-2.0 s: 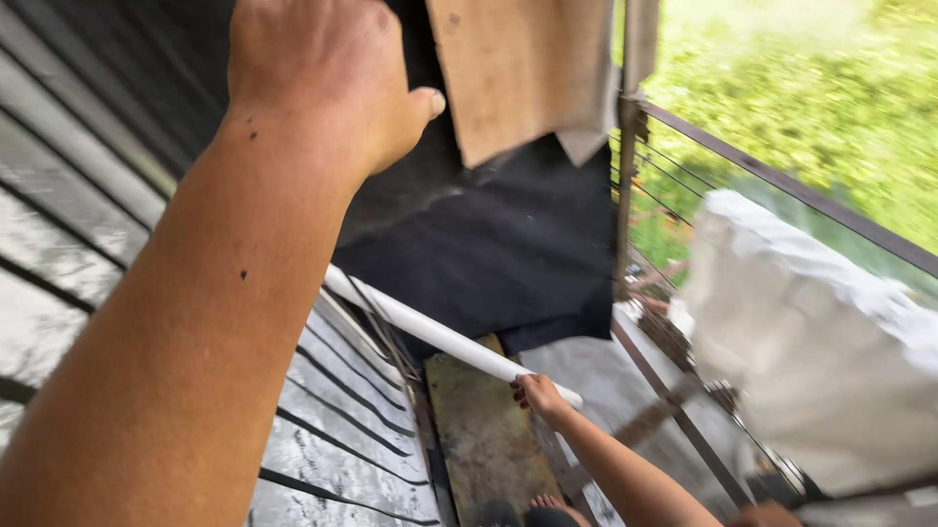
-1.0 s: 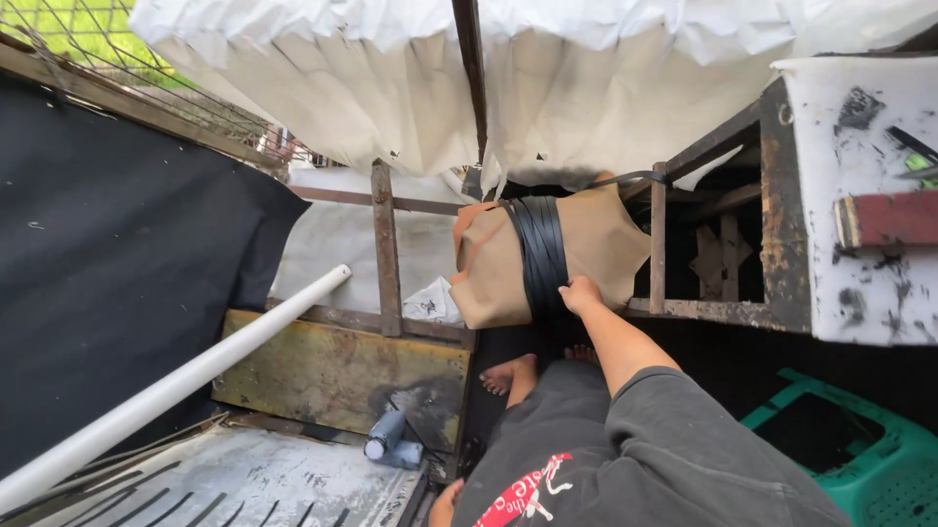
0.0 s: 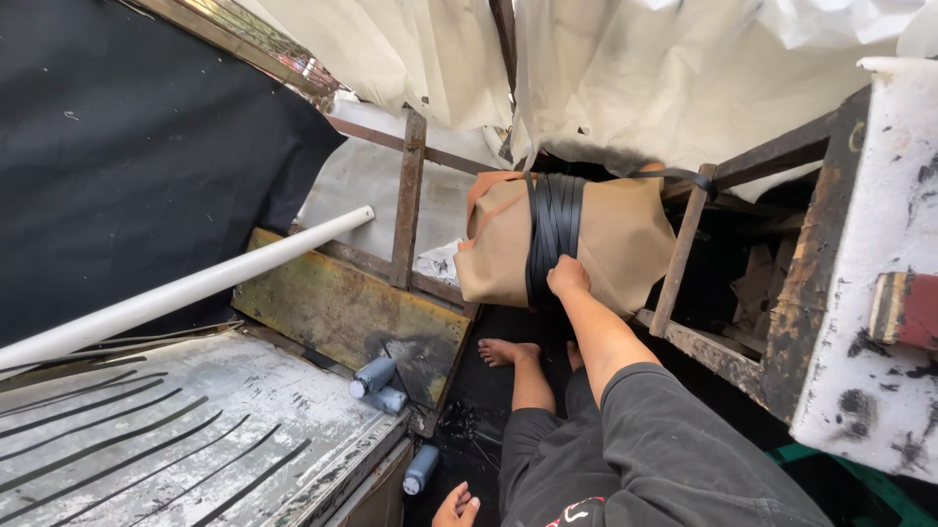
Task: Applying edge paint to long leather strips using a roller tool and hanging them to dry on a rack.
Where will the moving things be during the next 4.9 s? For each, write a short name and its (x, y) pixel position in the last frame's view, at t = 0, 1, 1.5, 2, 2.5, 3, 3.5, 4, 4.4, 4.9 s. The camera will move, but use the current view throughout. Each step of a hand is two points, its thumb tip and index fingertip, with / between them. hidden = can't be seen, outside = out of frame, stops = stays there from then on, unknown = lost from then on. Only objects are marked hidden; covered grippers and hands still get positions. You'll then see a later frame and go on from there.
long black leather strip: hidden (600, 414) (698, 462) outside outside outside outside outside outside outside
left hand: (477, 499)/(466, 481) (541, 338)/(552, 326) (507, 313)/(520, 298) (678, 461)/(706, 465) (515, 455)/(530, 451) outside outside outside (910, 501)/outside outside
right hand: (555, 268)/(559, 271) (649, 484)/(647, 467) outside outside outside outside outside outside outside outside

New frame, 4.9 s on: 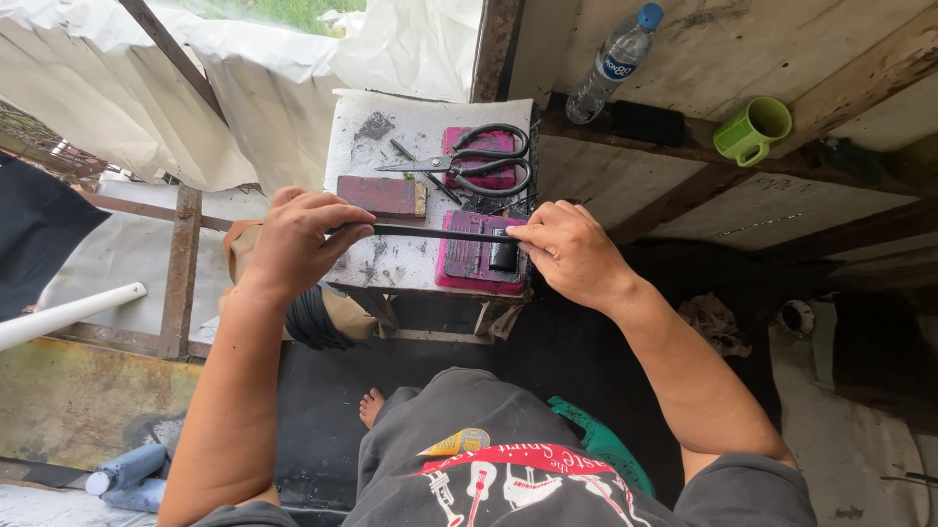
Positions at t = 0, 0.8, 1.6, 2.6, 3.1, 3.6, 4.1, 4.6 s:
long black leather strip: (457, 234) (445, 240) (513, 246) (545, 248) (482, 244) (481, 247) (544, 252) (525, 252)
left hand: (369, 227)/(369, 220) (348, 228)/(349, 226) (432, 236)/(430, 238) (498, 240)/(497, 243) (439, 245)/(440, 238) (432, 239)/(434, 239) (490, 247)/(493, 248) (503, 251)/(506, 249)
right hand: (522, 244)/(512, 239) (504, 244)/(500, 248) (585, 249)/(577, 254) (592, 257)/(583, 252) (531, 242)/(516, 246) (542, 245)/(527, 248) (602, 253)/(594, 255) (548, 252)/(541, 251)

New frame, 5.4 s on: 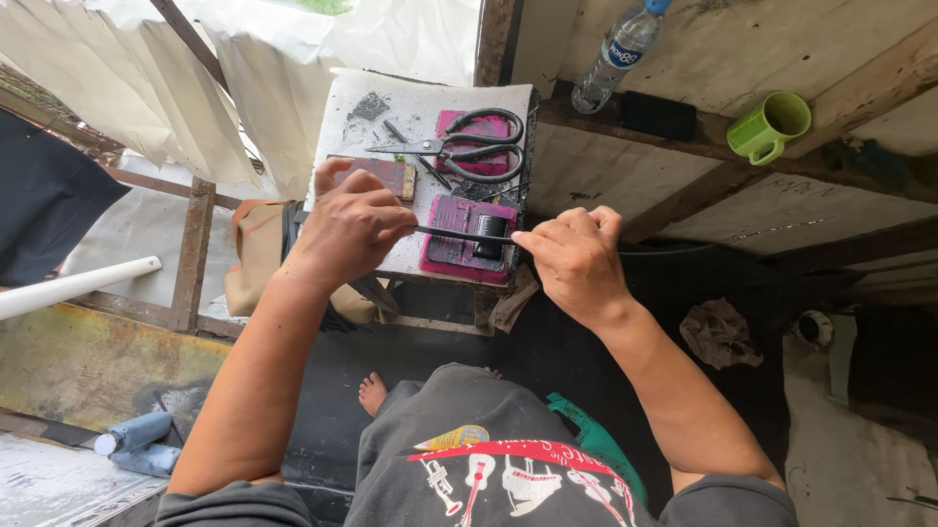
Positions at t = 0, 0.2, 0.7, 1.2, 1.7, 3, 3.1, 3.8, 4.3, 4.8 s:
long black leather strip: (469, 236) (497, 241) (540, 245) (527, 247) (457, 230) (548, 238) (552, 237) (492, 229) (455, 225) (522, 234)
left hand: (411, 223)/(413, 226) (438, 230)/(440, 230) (482, 237)/(485, 237) (498, 236)/(496, 236) (392, 228)/(394, 219) (482, 233)/(484, 232) (488, 232)/(488, 231) (446, 228)/(447, 219) (397, 216)/(397, 214) (455, 228)/(457, 226)
right hand: (538, 238)/(519, 243) (569, 241)/(551, 247) (603, 249)/(596, 251) (553, 248)/(541, 246) (528, 234)/(515, 234) (620, 243)/(610, 247) (620, 245)/(613, 246) (551, 235)/(538, 234) (526, 229)/(509, 230) (593, 238)/(580, 241)

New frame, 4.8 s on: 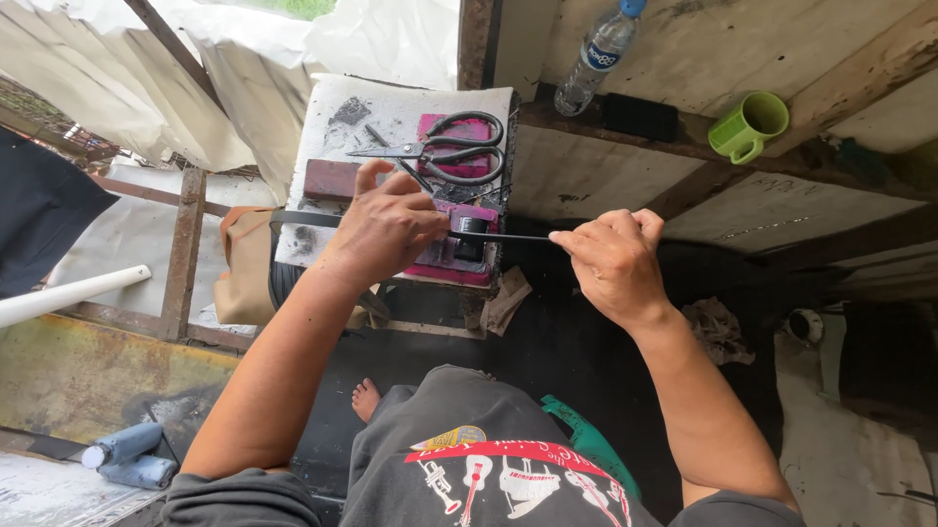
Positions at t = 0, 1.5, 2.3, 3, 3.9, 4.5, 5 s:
long black leather strip: (503, 237) (425, 236) (496, 246) (535, 253) (449, 233) (433, 236) (490, 243)
left hand: (437, 233)/(439, 231) (350, 230)/(356, 223) (418, 235)/(421, 236) (461, 234)/(463, 236) (375, 229)/(379, 219) (361, 226)/(365, 227) (419, 233)/(424, 234)
right hand: (573, 240)/(560, 243) (506, 245)/(493, 244) (583, 249)/(560, 254) (604, 254)/(590, 246) (530, 243)/(515, 237) (509, 239)/(491, 239) (566, 246)/(550, 249)

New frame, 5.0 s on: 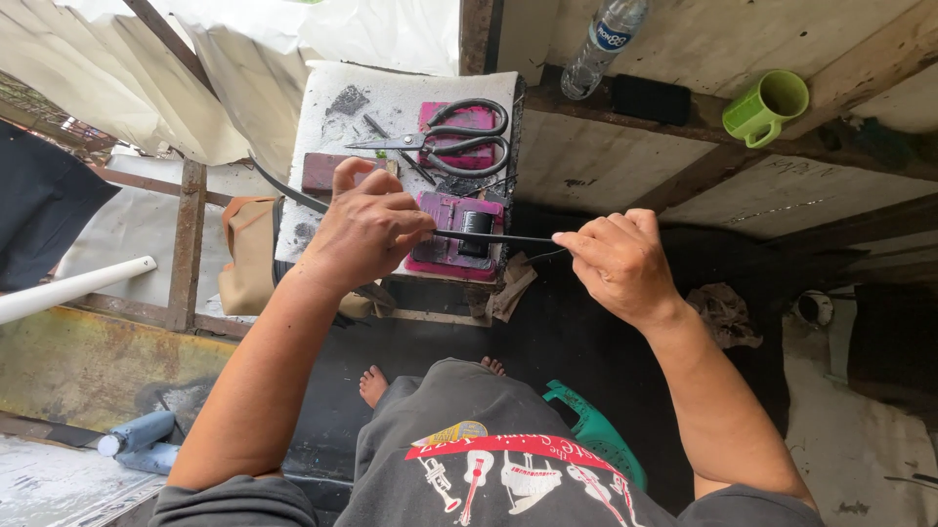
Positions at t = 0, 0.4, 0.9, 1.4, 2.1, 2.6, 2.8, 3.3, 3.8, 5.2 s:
long black leather strip: (498, 239) (534, 239) (524, 247) (473, 232) (448, 230) (510, 235) (526, 236) (535, 238) (474, 225) (530, 236)
left hand: (424, 229)/(430, 230) (466, 235)/(466, 236) (477, 231)/(474, 233) (430, 233)/(432, 222) (392, 224)/(390, 222) (449, 232)/(453, 229) (465, 232)/(469, 233) (484, 220)/(481, 220) (410, 220)/(413, 211) (450, 232)/(450, 234)
right hand: (577, 241)/(561, 244) (613, 246)/(600, 247) (559, 240)/(541, 231) (521, 240)/(505, 234) (515, 230)/(497, 236) (583, 237)/(563, 241) (598, 236)/(581, 239) (577, 237)/(563, 228) (538, 230)/(522, 229) (611, 240)/(593, 244)

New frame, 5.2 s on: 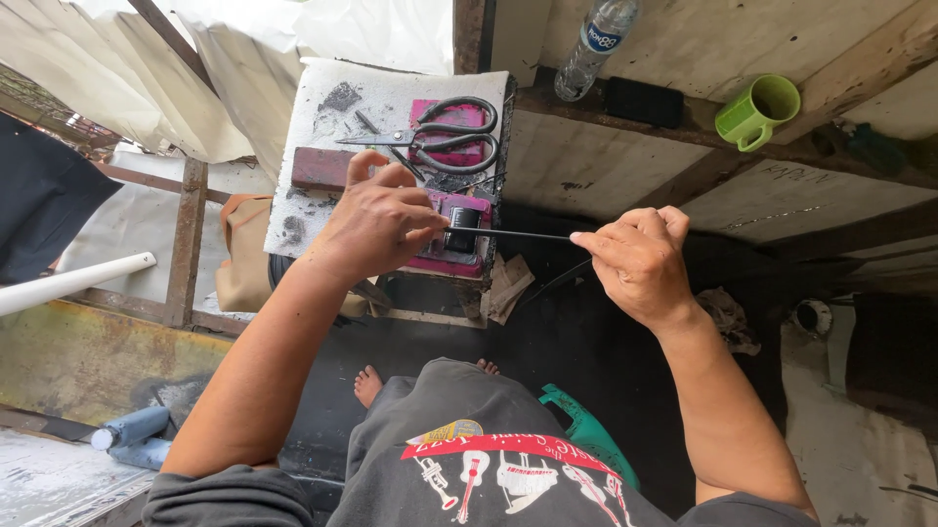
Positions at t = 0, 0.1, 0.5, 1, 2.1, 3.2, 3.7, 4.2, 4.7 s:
long black leather strip: (516, 233) (515, 233) (521, 234) (545, 236) (654, 255) (702, 234) (673, 247) (540, 321) (382, 400)
left hand: (437, 228)/(438, 230) (429, 225)/(427, 228) (427, 225)/(425, 226) (432, 225)/(433, 229) (519, 239)/(515, 243) (583, 298)/(592, 301) (557, 314)/(565, 316) (440, 366)/(445, 362) (270, 436)/(279, 445)
right hand: (596, 239)/(578, 242) (599, 240)/(581, 241) (615, 243)/(599, 246) (640, 248)/(629, 251) (725, 271)/(712, 267) (728, 298)/(724, 282) (716, 297)/(710, 283) (611, 347)/(600, 334) (454, 395)/(445, 397)

